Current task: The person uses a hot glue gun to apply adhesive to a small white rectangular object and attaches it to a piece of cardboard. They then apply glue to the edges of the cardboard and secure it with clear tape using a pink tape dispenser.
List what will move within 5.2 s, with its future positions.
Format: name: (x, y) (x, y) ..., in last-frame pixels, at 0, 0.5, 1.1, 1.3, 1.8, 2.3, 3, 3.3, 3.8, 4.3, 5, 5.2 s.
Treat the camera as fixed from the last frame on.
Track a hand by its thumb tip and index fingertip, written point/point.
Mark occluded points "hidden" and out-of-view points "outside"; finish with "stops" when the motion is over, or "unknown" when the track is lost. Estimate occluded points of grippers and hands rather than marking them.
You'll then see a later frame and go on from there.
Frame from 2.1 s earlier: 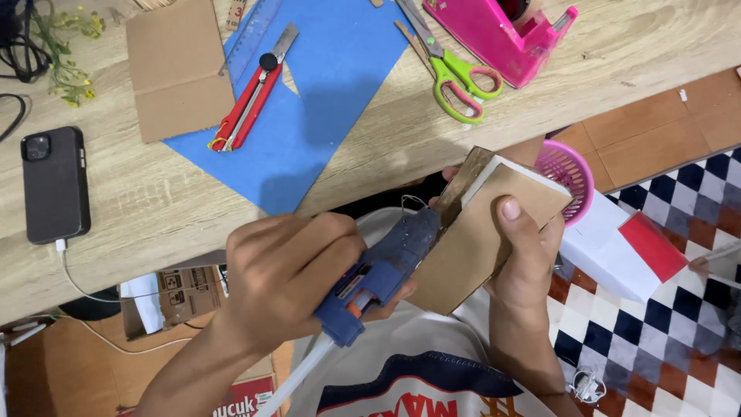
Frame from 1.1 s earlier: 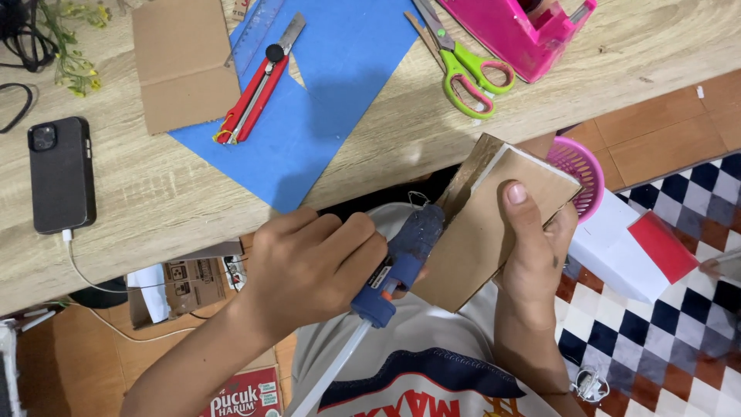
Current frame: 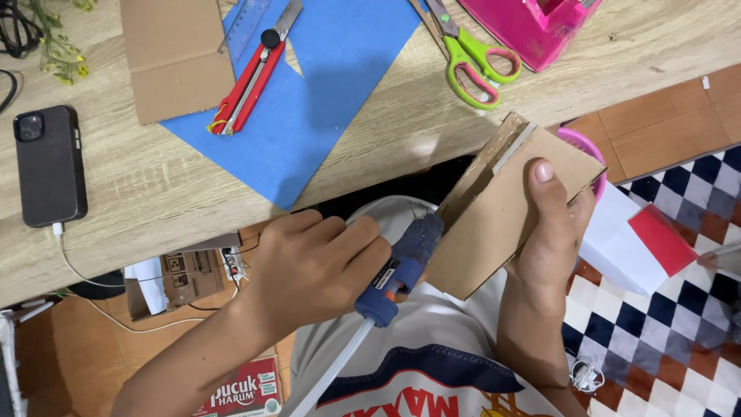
blue hot glue gun: (402, 264) (396, 266) (407, 270) (407, 272) (400, 276) (392, 284) (388, 287) (380, 292) (287, 102) (328, 32) (333, 35) (333, 35)
folded cardboard box with white insert: (509, 206) (516, 205) (519, 202) (520, 202) (520, 200) (520, 200) (522, 196) (524, 196) (532, 214) (522, 217) (461, 261) (454, 271)
left hand: (375, 240)/(355, 265) (401, 269)/(353, 268) (412, 280)/(361, 271) (394, 256)/(358, 275) (387, 255)/(353, 276) (386, 273)/(345, 284) (369, 272)/(344, 283) (391, 301)/(341, 286) (270, 152)/(264, 108) (306, 93)/(292, 64) (348, 280)/(442, 164) (341, 324)/(440, 176)
right hand: (542, 167)/(548, 138) (558, 161)/(563, 128) (563, 164)/(581, 146) (560, 163)/(568, 136) (562, 160)/(575, 124) (563, 161)/(579, 123) (571, 159)/(581, 123) (578, 160)/(594, 117) (601, 165)/(560, 134) (585, 168)/(567, 128) (486, 190)/(479, 191) (472, 199)/(469, 203)

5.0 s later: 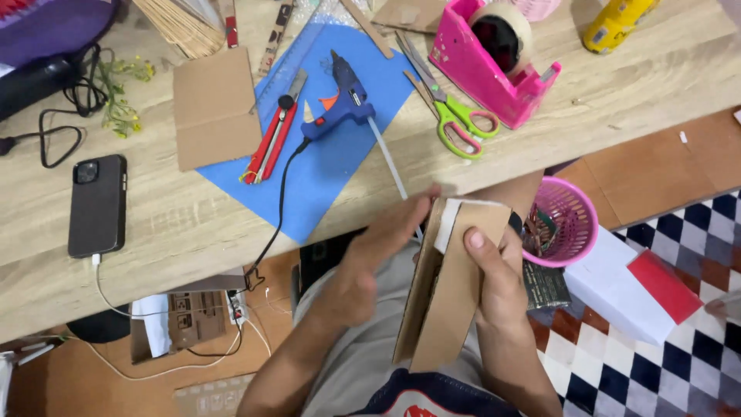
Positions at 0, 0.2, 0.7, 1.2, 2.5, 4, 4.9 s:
folded cardboard box with white insert: (449, 284) (441, 288) (441, 293) (442, 295) (448, 282) (449, 264) (445, 248)
left hand: (352, 289)/(427, 200) (347, 326)/(426, 210) (345, 283)/(439, 231) (404, 269)/(440, 232) (424, 259)/(439, 221) (411, 265)/(424, 230) (408, 299)/(382, 248)
right hand: (466, 222)/(462, 225) (454, 229)/(454, 234) (452, 248)/(437, 225) (454, 253)/(447, 223) (460, 240)/(460, 213) (465, 214)/(461, 216) (560, 212)/(490, 158)

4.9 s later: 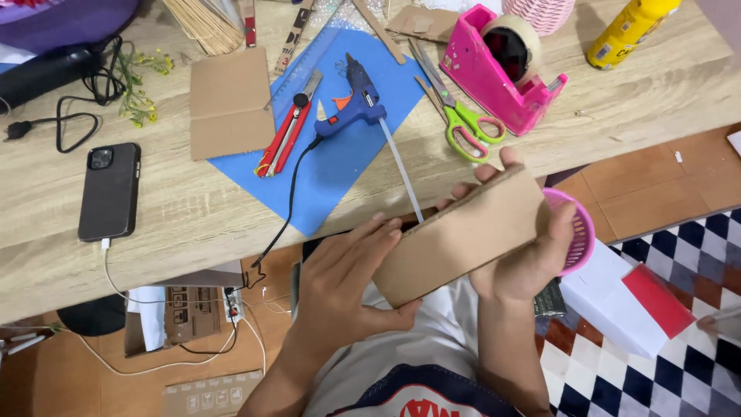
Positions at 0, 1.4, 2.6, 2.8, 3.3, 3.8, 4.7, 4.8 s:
folded cardboard box with white insert: (459, 236) (402, 235) (432, 158) (428, 156) (421, 163) (409, 170) (412, 182) (414, 180)
pink tape dispenser: (500, 72) (500, 72) (498, 73) (505, 66) (518, 73) (520, 74) (522, 71) (526, 70)
left hand: (419, 286)/(398, 233) (429, 266)/(445, 211) (466, 191)/(502, 124) (457, 189)/(496, 129) (444, 201)/(476, 147) (430, 206)/(457, 158) (430, 216)/(465, 164) (433, 208)/(466, 163)
right hand: (573, 204)/(505, 154) (429, 282)/(461, 217) (514, 107)/(510, 104) (520, 107)/(511, 106) (531, 101)/(528, 94) (515, 138)/(540, 143) (517, 133)/(530, 137) (525, 132)/(539, 134)

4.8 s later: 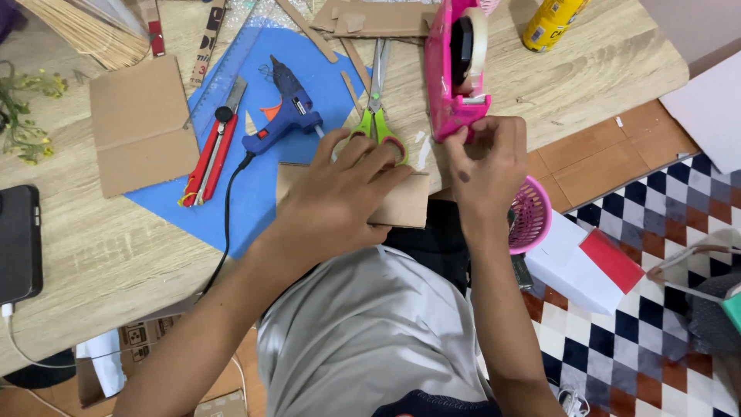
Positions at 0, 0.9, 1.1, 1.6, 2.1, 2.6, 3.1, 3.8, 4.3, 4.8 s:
folded cardboard box with white insert: (353, 197) (407, 140) (415, 144) (417, 141) (417, 140) (418, 141) (414, 140) (412, 136) (418, 139) (401, 146)
pink tape dispenser: (457, 66) (477, 53) (491, 51) (530, 50) stops
strip of clear tape: hidden (498, 130) (502, 140) (507, 158) (498, 146) (487, 144) (484, 148) (474, 147) (486, 148) (471, 148)
left hand: (379, 223)/(405, 174) (452, 144)/(480, 121) (437, 158)/(464, 118) (440, 161)/(471, 111) (438, 155)/(468, 118) (437, 156)/(469, 115) (439, 159)/(465, 117) (435, 159)/(460, 116) (443, 168)/(475, 118) (426, 177)/(451, 130)
right hand: (464, 131)/(477, 133) (507, 146)/(518, 142) (506, 152)/(516, 135) (526, 149)/(515, 150) (545, 88)/(497, 130) (490, 160)/(502, 145) (483, 169)/(506, 156) (472, 176)/(481, 171) (515, 130)/(485, 140) (481, 118)/(470, 120)

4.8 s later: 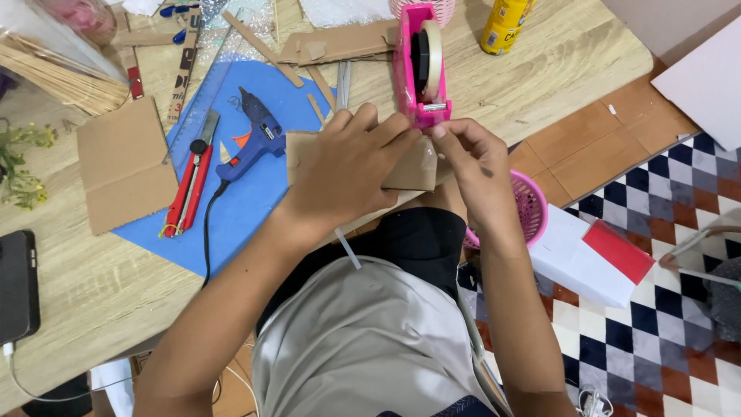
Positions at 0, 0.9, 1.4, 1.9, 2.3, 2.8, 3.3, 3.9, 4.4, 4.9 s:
folded cardboard box with white insert: (361, 161) (372, 155) (375, 153) (374, 155) (375, 151) (371, 149) (367, 140) (356, 128) (344, 143) (340, 152)
strip of clear tape: (428, 156) (445, 167) (446, 155) (446, 160) (444, 155) (440, 157) (434, 147) hidden hidden hidden
left hand: (390, 188)/(406, 141) (401, 174)/(417, 129) (401, 170)/(420, 127) (400, 172)/(419, 133) (405, 169)/(442, 119) (398, 174)/(441, 137) (388, 171)/(417, 122) (387, 169)/(413, 110) (385, 158)/(395, 111) (372, 151)/(389, 150)
right hand: (434, 126)/(425, 129) (439, 158)/(469, 133) (441, 156)/(456, 146) (450, 158)/(470, 149) (438, 179)/(465, 161) (430, 187)/(456, 157) (433, 170)/(462, 144) (437, 134)/(460, 121) (431, 122)/(426, 95) (434, 125)/(426, 104)

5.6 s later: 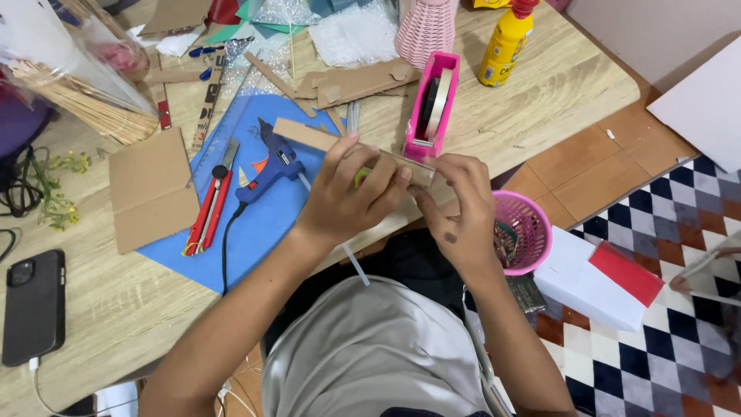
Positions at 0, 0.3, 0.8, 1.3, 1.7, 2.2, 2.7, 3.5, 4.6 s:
folded cardboard box with white insert: (354, 152) (349, 169) (360, 175) (359, 179) (366, 192) (362, 192) (364, 190) (254, 292) (362, 195)
pink tape dispenser: (432, 107) (432, 107) (432, 107) (432, 107) (424, 108) (418, 108) (401, 123) stops
left hand: (397, 170)/(405, 171) (404, 221)/(400, 148) (398, 215)/(409, 173) (410, 223)/(415, 166) (418, 218)/(416, 171) (417, 211)/(412, 170) (409, 215)/(414, 173) (337, 319)/(344, 295) (328, 296)/(272, 251)
right hand: (413, 186)/(427, 159) (418, 198)/(421, 177) (421, 183)/(444, 157) (434, 174)/(447, 149) (441, 160)/(448, 157) (437, 148)/(440, 157) (445, 156)/(446, 160) (374, 251)/(371, 253) (412, 288)/(452, 296)

